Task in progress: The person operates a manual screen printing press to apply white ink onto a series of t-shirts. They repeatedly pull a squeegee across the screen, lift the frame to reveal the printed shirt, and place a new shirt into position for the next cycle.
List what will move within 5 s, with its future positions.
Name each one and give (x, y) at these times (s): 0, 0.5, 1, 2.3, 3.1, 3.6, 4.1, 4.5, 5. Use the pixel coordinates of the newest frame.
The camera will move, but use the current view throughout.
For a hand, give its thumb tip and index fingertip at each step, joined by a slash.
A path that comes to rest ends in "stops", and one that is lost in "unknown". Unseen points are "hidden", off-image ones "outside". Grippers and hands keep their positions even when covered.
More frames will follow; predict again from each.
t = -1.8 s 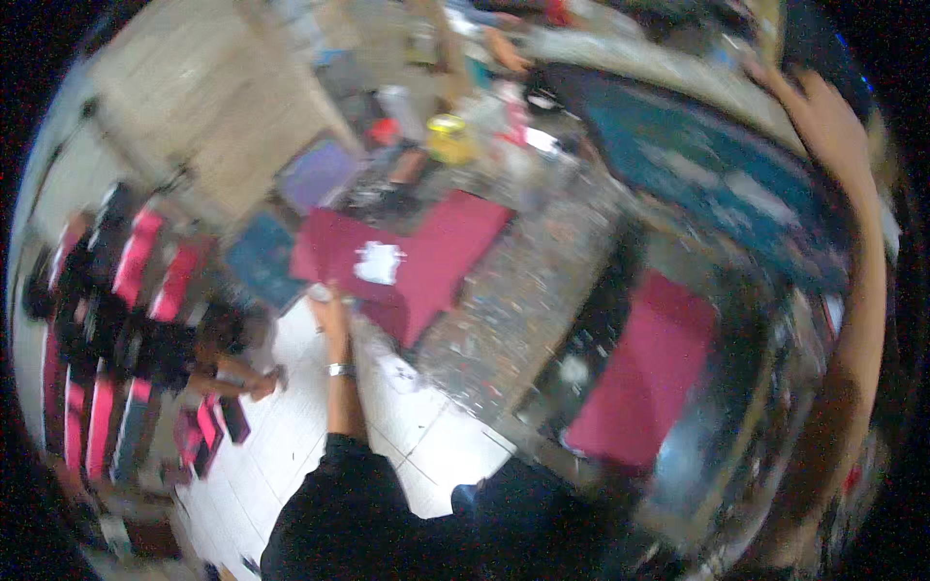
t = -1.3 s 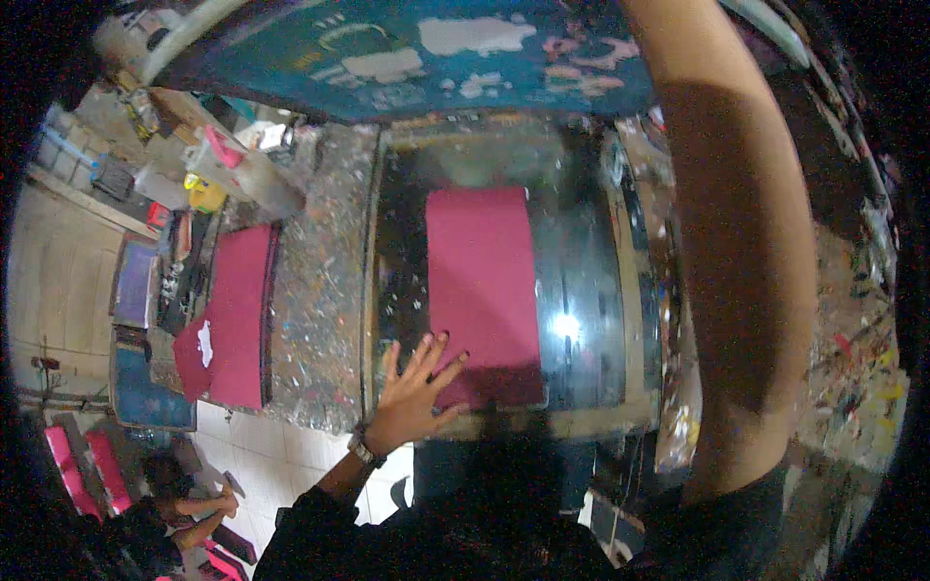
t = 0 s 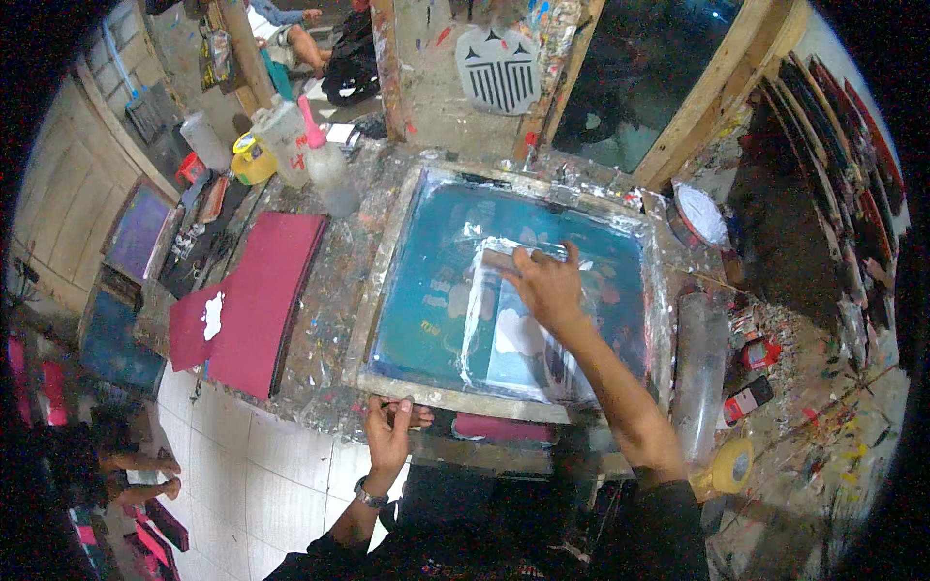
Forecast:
wooden screen printing frame with teal mesh: (516, 290) (508, 292) (513, 288) (519, 300) (574, 147) (536, 143) (555, 132) (561, 174) (515, 299)
small squeegee: (516, 264) (526, 248) (508, 366) (510, 389) (583, 56) (583, 65) (584, 74) (584, 82) (520, 371)
maroon fabric piece: (501, 428) (501, 428) (501, 428) (501, 428) (509, 337) (205, 332) (205, 316) stops
maroon fabric piece: hidden hidden hidden hidden hidden (521, 346) (517, 339) (507, 428) (507, 428)
left hand: (407, 400)/(400, 396) (411, 398)/(405, 404) (408, 396)/(407, 402) (400, 397)/(401, 396) (484, 281)/(478, 259) (191, 376)/(148, 391) (485, 439)/(493, 393) (489, 425)/(488, 372) (410, 398)/(406, 402)
right hand: (506, 282)/(519, 263) (520, 268)/(538, 248) (511, 360)/(521, 340) (512, 398)/(522, 380) (569, 60)/(623, 59) (591, 31)/(618, 20) outside (561, 101)/(616, 81) (526, 388)/(534, 366)

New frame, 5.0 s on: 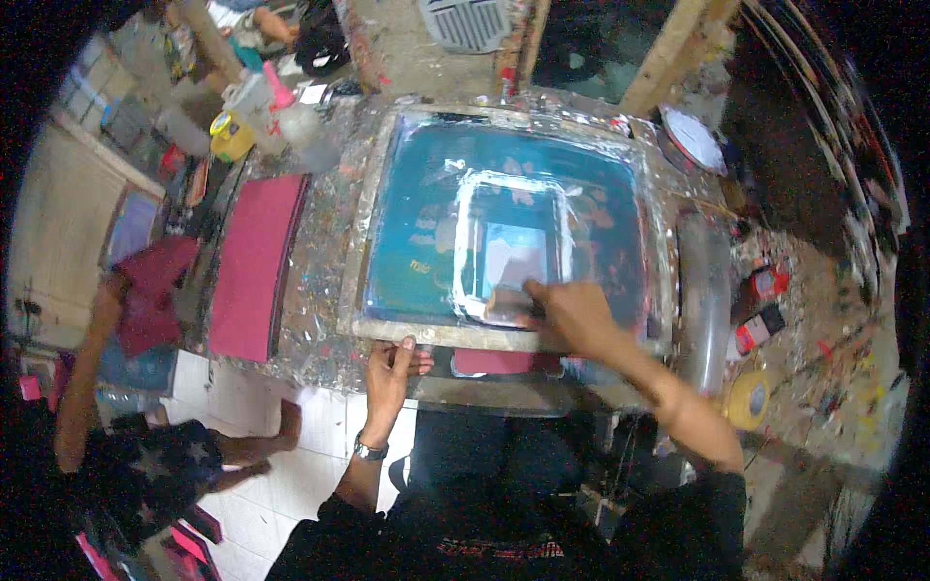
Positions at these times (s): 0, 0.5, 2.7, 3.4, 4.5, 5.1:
wooden screen printing frame with teal mesh: (509, 229) (508, 222) (541, 47) (529, 209) (506, 227) (524, 227)
small squeegee: (520, 304) (514, 181) hidden (539, 214) (510, 180) (512, 315)
maroon fabric piece: hidden hidden (519, 267) (509, 341) stops
left hand: (409, 339)/(407, 346) (413, 340)/(408, 346) (483, 376)/(492, 329) (410, 293)/(399, 270) (408, 347)/(401, 346) (397, 338)/(398, 342)
right hand: (527, 321)/(534, 297) (517, 194)/(526, 174) outside (516, 224)/(561, 187) (517, 199)/(523, 179) (514, 332)/(522, 309)

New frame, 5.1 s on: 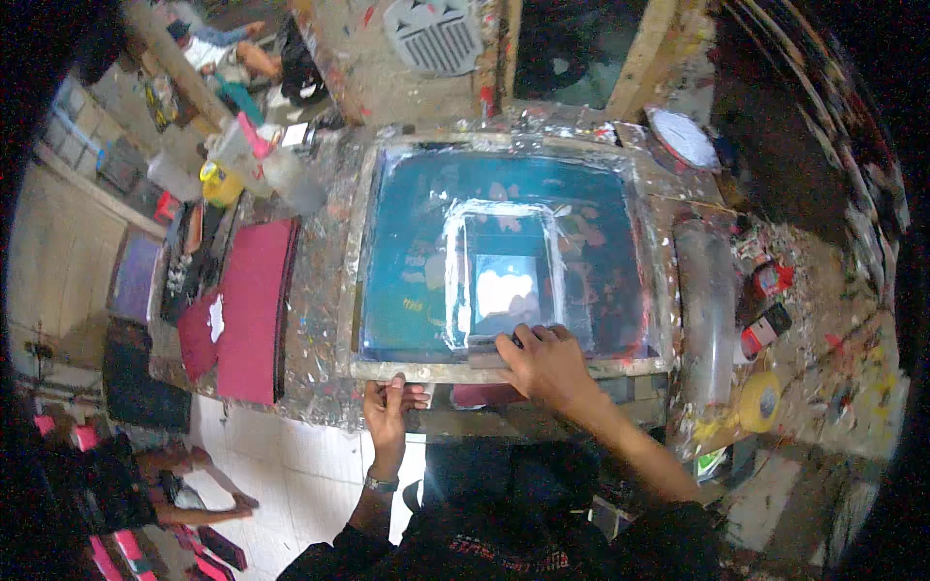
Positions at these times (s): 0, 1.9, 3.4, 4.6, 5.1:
wooden screen printing frame with teal mesh: (506, 259) (490, 72) (489, 258) (488, 86) (476, 84)
small squeegee: (501, 349) hidden (489, 220) outside hidden
maroon fabric piece: hidden (500, 301) (507, 404) (495, 304) (205, 324)
left hand: (393, 381)/(396, 383) (495, 407)/(495, 359) (415, 386)/(410, 385) (442, 253)/(434, 245) (226, 375)/(188, 382)
right hand: (505, 365)/(510, 342) outside (493, 232)/(500, 209) (465, 7)/outside outside

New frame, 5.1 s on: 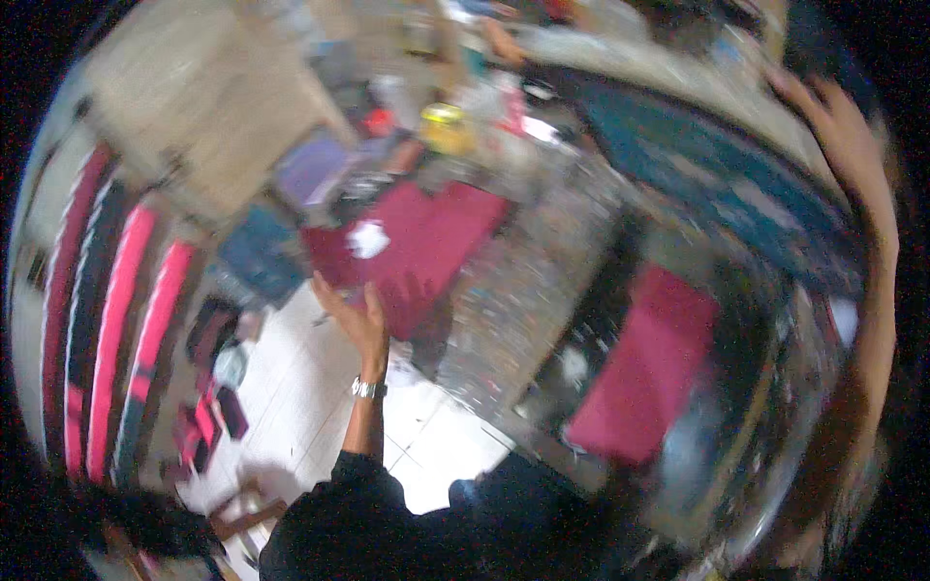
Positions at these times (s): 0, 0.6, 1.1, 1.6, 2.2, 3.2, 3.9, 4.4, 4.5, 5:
wooden screen printing frame with teal mesh: (705, 167) (722, 161) (731, 204) (691, 268) (653, 323) (645, 322) (737, 310) (759, 216) (745, 187) (729, 183)
small squeegee: hidden hidden (753, 117) (710, 230) (634, 377) (650, 339) (698, 266) (750, 116) (756, 86) hidden
maroon fabric piece: (644, 363) (648, 363) (645, 369) (611, 403) (611, 403) (611, 403) (611, 403) (636, 357) (602, 324) (433, 292)
left hand: (370, 291)/(330, 276) (576, 448)/(602, 406) (585, 441)/(607, 400) (575, 395)/(567, 331) (528, 388)/(519, 387) (521, 388)/(517, 383) (530, 261)/(528, 251) (604, 270)/(598, 262) (524, 260)/(517, 260) (535, 401)/(518, 360)
right hand: (773, 80)/(793, 75) (732, 28)/(757, 30) (730, 116)/(776, 128) (687, 237)/(741, 241) (633, 386)/(643, 370) (644, 347)/(664, 331) (673, 261)/(726, 257) (716, 99)/(755, 128) (728, 80)/(767, 106) (717, 19)/(747, 21)

